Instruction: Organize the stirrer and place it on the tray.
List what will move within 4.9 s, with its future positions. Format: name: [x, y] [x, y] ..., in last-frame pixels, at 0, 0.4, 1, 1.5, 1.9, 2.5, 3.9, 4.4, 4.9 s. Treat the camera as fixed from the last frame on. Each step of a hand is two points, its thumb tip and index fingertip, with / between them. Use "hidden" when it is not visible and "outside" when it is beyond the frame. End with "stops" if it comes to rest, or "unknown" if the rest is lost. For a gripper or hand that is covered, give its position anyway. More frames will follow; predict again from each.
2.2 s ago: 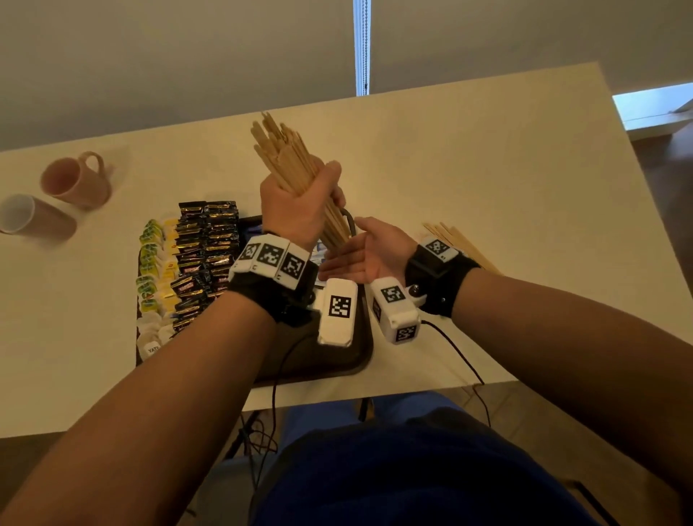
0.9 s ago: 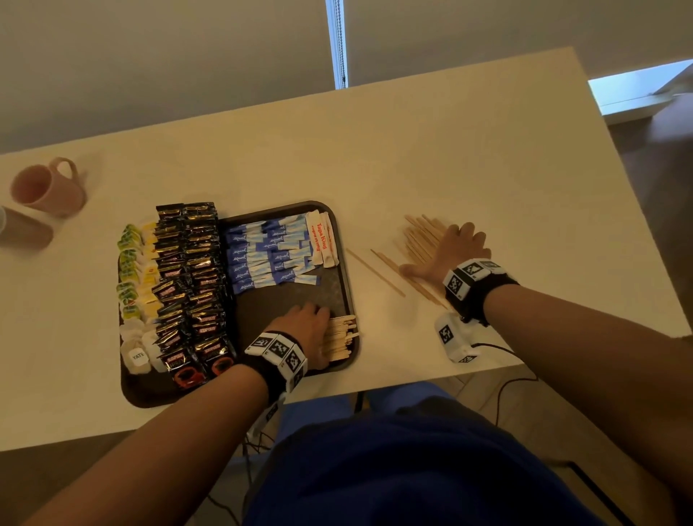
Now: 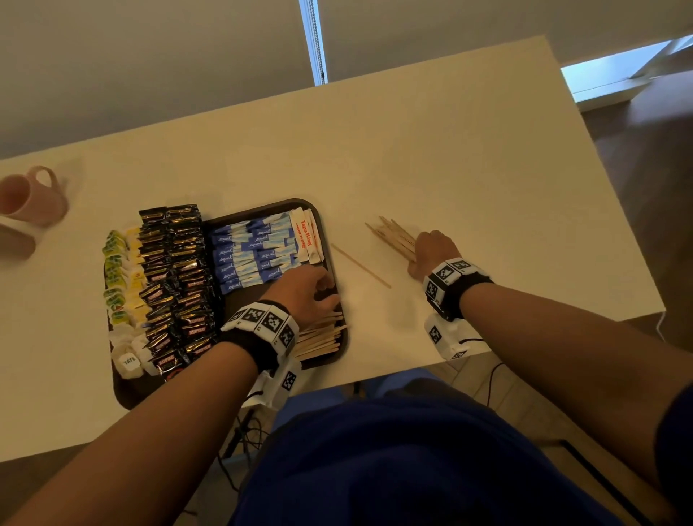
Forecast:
bundle of wooden stirrers: [409, 247] [405, 247] [414, 239] [338, 204] [211, 211] [135, 236] [134, 221] [153, 217] [145, 214]
left hand: [339, 295]/[333, 283] [335, 296]/[331, 285] [332, 290]/[330, 281] [349, 220]/[335, 218] [291, 201]/[294, 186] [215, 203]/[240, 213] [240, 196]/[234, 210] [247, 203]/[247, 212] [245, 194]/[239, 219]
right hand: [411, 266]/[421, 250] [415, 268]/[419, 247] [419, 256]/[429, 225] [340, 221]/[348, 215] [248, 224]/[244, 215] [207, 263]/[220, 242] [256, 231]/[234, 246] [254, 223]/[236, 232] [260, 222]/[240, 242]

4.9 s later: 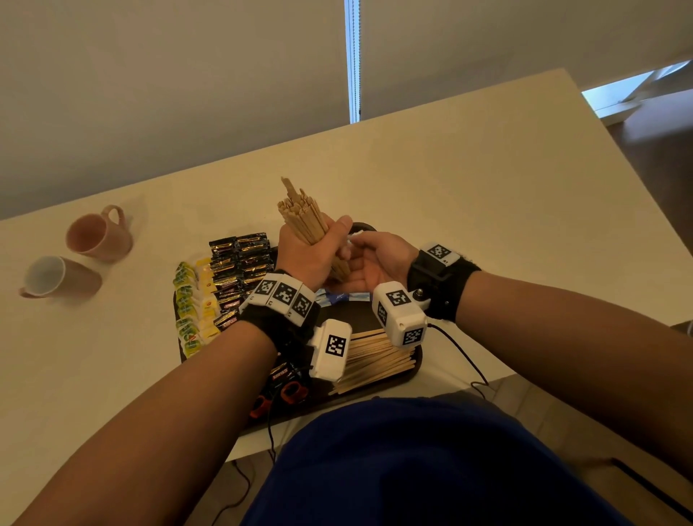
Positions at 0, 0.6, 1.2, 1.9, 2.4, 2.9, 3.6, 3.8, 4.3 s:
bundle of wooden stirrers: [313, 232] [309, 235] [304, 240] [313, 239] [304, 231] [306, 231] [305, 226] [303, 225] [300, 213]
single wooden stirrer: [421, 282] [421, 282] [421, 282] [421, 282] [418, 279] [415, 277] [354, 223] [331, 222] hidden
few loose wooden stirrers: hidden [465, 264] [439, 265] [392, 230] [338, 225] [330, 235] hidden hidden hidden
left hand: [345, 217]/[344, 239] [337, 226]/[341, 244] [331, 230]/[330, 249] [342, 225]/[341, 240] [338, 217]/[335, 222] [329, 217]/[337, 234] [328, 209]/[332, 221] [329, 206]/[332, 222] [319, 195]/[328, 208]
right hand: [347, 243]/[332, 263] [476, 271]/[482, 265] [447, 277]/[452, 266] [389, 231]/[390, 229] [343, 229]/[344, 232] [415, 286]/[425, 274] [357, 226]/[358, 228] [336, 231]/[336, 232] [353, 227]/[345, 246]

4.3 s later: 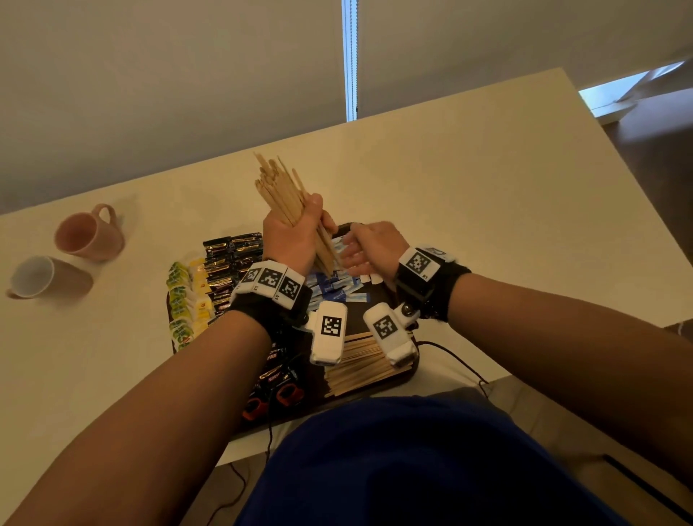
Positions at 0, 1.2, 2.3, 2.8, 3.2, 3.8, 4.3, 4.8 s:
bundle of wooden stirrers: [297, 214] [318, 220] [314, 238] [313, 237] [340, 251] [308, 271] [294, 281] [328, 289]
single wooden stirrer: hidden hidden hidden hidden [333, 319] [326, 337] [314, 340] hidden
left hand: [316, 195]/[325, 209] [348, 212]/[347, 214] [341, 232]/[333, 245] [341, 231]/[333, 246] [370, 260]/[357, 265] [332, 279]/[318, 287] [318, 289]/[305, 300] [357, 298]/[331, 306]
right hand: [351, 228]/[342, 247] [335, 225]/[311, 228] [318, 143]/[289, 141] [310, 170]/[277, 172] [327, 237]/[330, 236] [340, 311]/[334, 311] [331, 311]/[332, 311] [373, 338]/[371, 336]

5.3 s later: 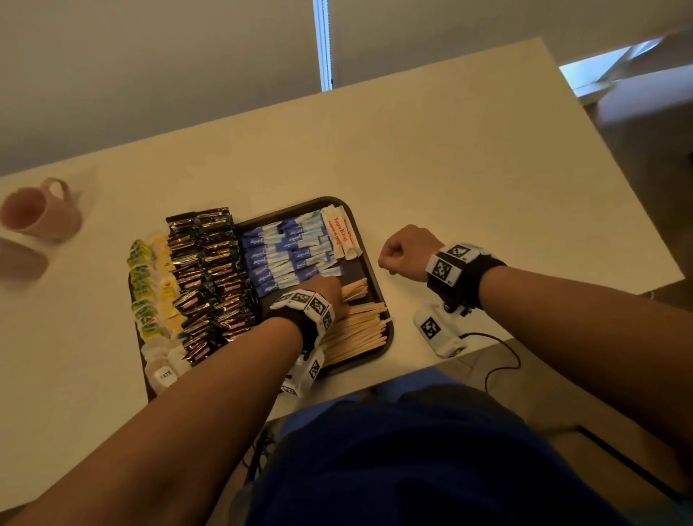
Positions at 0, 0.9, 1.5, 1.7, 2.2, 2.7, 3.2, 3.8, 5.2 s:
bundle of wooden stirrers: [341, 294] [349, 296] [346, 297] [345, 296] [347, 295] [345, 295] [334, 301] [330, 302] [262, 186]
left hand: [350, 306]/[332, 298] [354, 301]/[345, 281] [342, 304]/[339, 280] [343, 307]/[339, 281] [343, 307]/[342, 279] [338, 309]/[338, 279] [317, 311]/[319, 287] [313, 354]/[308, 327] [208, 304]/[202, 308]
right hand: [380, 259]/[381, 265] [387, 301]/[391, 298] [390, 326]/[392, 318] [385, 317]/[385, 317] [384, 305]/[380, 305] [378, 309]/[374, 309] [350, 302]/[340, 288] [362, 336]/[344, 304] [315, 332]/[320, 320]

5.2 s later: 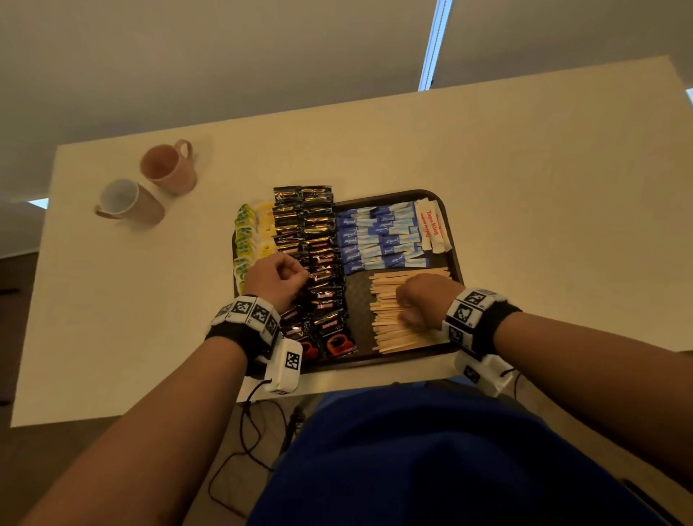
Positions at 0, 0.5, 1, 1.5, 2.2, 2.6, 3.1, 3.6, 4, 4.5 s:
dark tray of sachets: [344, 280] [342, 279] [342, 253] [325, 231] [317, 191] [322, 173] [328, 172] stops
pink mug: [169, 168] [169, 168] [169, 168] [169, 168] [169, 168] [169, 168] [169, 168] [169, 168] [169, 172] [186, 133]
mug with white interior: [130, 203] [130, 203] [130, 203] [130, 203] [130, 203] [130, 203] [130, 203] [130, 203] [135, 206] [165, 181]
left hand: [306, 270]/[302, 272] [253, 272]/[242, 288] [232, 253]/[229, 280] [219, 245]/[226, 272] [218, 208]/[224, 228] [217, 185]/[224, 207] [158, 251]/[158, 245] [91, 224]/[93, 204] [107, 223]/[107, 220] [163, 210]/[160, 207]
right hand: [399, 315]/[403, 305] [410, 287]/[431, 254] [412, 261]/[430, 238] [378, 246]/[406, 220] [377, 194]/[402, 179] [379, 179]/[399, 167] [284, 206]/[284, 209] [198, 154]/[189, 138] [192, 146]/[195, 150] [205, 140]/[216, 144]

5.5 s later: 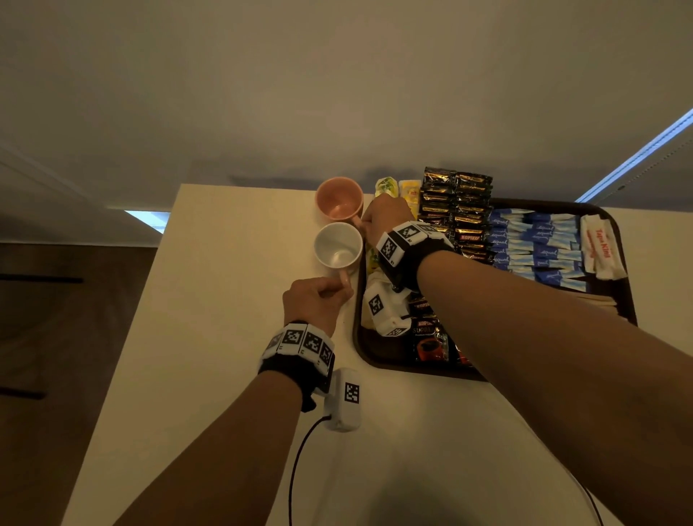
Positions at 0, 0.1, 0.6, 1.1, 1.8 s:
left hand: [351, 287]/[346, 281] [351, 285]/[346, 280] [347, 284]/[342, 282] [340, 321]/[338, 315] [357, 341]/[363, 337]
right hand: [362, 218]/[369, 229] [366, 219]/[369, 226] [354, 212]/[364, 234] [391, 255]/[386, 257] [635, 363]/[634, 371]

